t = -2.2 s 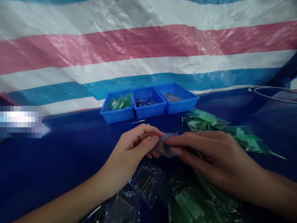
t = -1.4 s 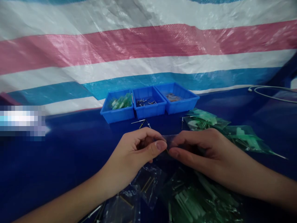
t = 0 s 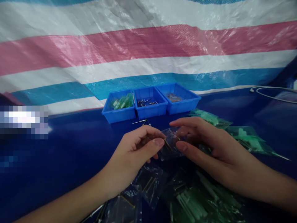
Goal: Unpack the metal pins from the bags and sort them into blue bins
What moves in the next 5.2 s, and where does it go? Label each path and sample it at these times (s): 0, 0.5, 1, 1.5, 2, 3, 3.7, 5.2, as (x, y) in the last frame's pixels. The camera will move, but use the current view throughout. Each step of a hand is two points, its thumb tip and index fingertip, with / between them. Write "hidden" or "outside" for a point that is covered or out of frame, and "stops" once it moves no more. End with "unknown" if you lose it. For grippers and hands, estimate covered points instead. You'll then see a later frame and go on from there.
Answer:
small clear bag of brass pins: (170, 144) (171, 147) (171, 141) (191, 97) (187, 107) (194, 95) (178, 101) (178, 101)
green plastic bag of pins: (205, 120) (205, 120) (205, 120) (205, 120) (205, 120) (205, 120) (191, 129) (154, 144)
left hand: (163, 139)/(166, 142) (157, 143)/(165, 125) (165, 138)/(166, 143) (162, 141)/(165, 141) (165, 147)/(167, 149) (165, 147)/(167, 150) (164, 149)/(168, 152) (167, 145)/(164, 151)
right hand: (178, 144)/(166, 132) (178, 145)/(164, 146) (176, 143)/(177, 155) (202, 103)/(199, 112) (196, 108)/(194, 115) (206, 96)/(200, 99) (185, 132)/(183, 123) (174, 160)/(165, 119)

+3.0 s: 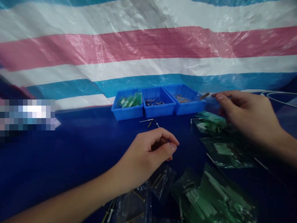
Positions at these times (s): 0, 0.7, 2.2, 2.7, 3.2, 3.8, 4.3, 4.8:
small clear bag of brass pins: (206, 96) (187, 98) stops
green plastic bag of pins: (210, 125) (202, 128) (178, 138) (178, 143) (185, 149) (182, 137) (185, 131) (180, 144)
left hand: (176, 145)/(178, 147) (176, 146)/(179, 150) (179, 143)/(175, 148) (177, 145)/(173, 150) (175, 139)/(177, 128) (179, 142)/(181, 136) (172, 136)/(175, 135) (179, 145)/(182, 132)
right hand: (217, 97)/(210, 101) (194, 132)/(191, 124) (186, 157)/(178, 117) (187, 160)/(167, 125) (194, 146)/(169, 138) (189, 146)/(179, 143) (191, 136)/(209, 158) (183, 143)/(200, 161)

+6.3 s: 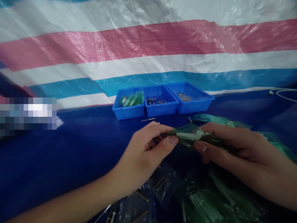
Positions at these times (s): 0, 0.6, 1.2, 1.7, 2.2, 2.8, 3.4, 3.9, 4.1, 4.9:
green plastic bag of pins: (190, 136) (192, 136) (185, 139) (187, 145) (191, 137) (183, 147) (188, 134) (186, 137) (185, 138) (181, 128)
left hand: (177, 137)/(183, 139) (176, 133)/(175, 140) (174, 130)/(172, 143) (172, 131)/(174, 138) (177, 136)/(174, 146) (166, 129)/(171, 123) (176, 135)/(175, 140) (170, 139)/(179, 135) (176, 135)/(169, 152) (169, 129)/(165, 151)

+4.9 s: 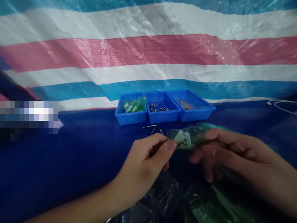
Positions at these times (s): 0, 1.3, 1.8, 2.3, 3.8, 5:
green plastic bag of pins: (186, 139) (133, 105) stops
small clear bag of brass pins: (163, 192) (163, 192) (163, 192) (163, 192) (185, 160) (186, 170)
left hand: (175, 140)/(171, 162) (128, 107)/(127, 110) (127, 108)/(128, 107) (137, 115)/(140, 116) (184, 165)/(180, 174) (186, 175)/(181, 181)

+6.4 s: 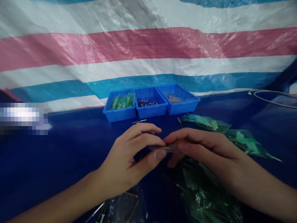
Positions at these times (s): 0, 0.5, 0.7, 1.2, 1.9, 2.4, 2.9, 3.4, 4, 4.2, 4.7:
small clear bag of brass pins: (166, 148) (168, 143) (173, 148) (192, 81) (175, 95) stops
thin metal pin: (173, 181) (173, 181) (173, 181) (173, 181) (173, 181) (173, 181) (173, 181) (173, 181) (165, 184) (162, 186) (164, 182)
left hand: (160, 149)/(165, 147) (156, 149)/(167, 130) (159, 157)/(172, 140) (150, 147)/(161, 139) (145, 135)/(154, 135) (112, 160)/(117, 162) (131, 168)/(132, 179) (120, 150)/(128, 156) (128, 163)/(139, 161) (148, 190)/(155, 173) (146, 183)/(154, 187)
right hand: (174, 139)/(162, 146) (174, 139)/(181, 156) (173, 138)/(181, 153) (208, 78)/(198, 81) (194, 103)/(181, 95) (186, 153)/(167, 153) (173, 166)/(160, 173) (170, 182)/(171, 186) (174, 167)/(172, 184) (175, 179)/(179, 210) (172, 185)/(164, 206)

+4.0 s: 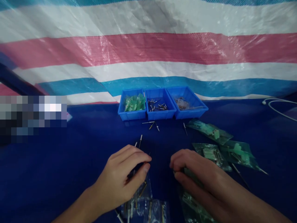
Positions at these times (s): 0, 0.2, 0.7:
left hand: (145, 162)/(153, 162) (159, 182)/(164, 173) (157, 177)/(163, 180)
right hand: (178, 170)/(175, 180) (178, 179)/(178, 196) (176, 183)/(169, 192)

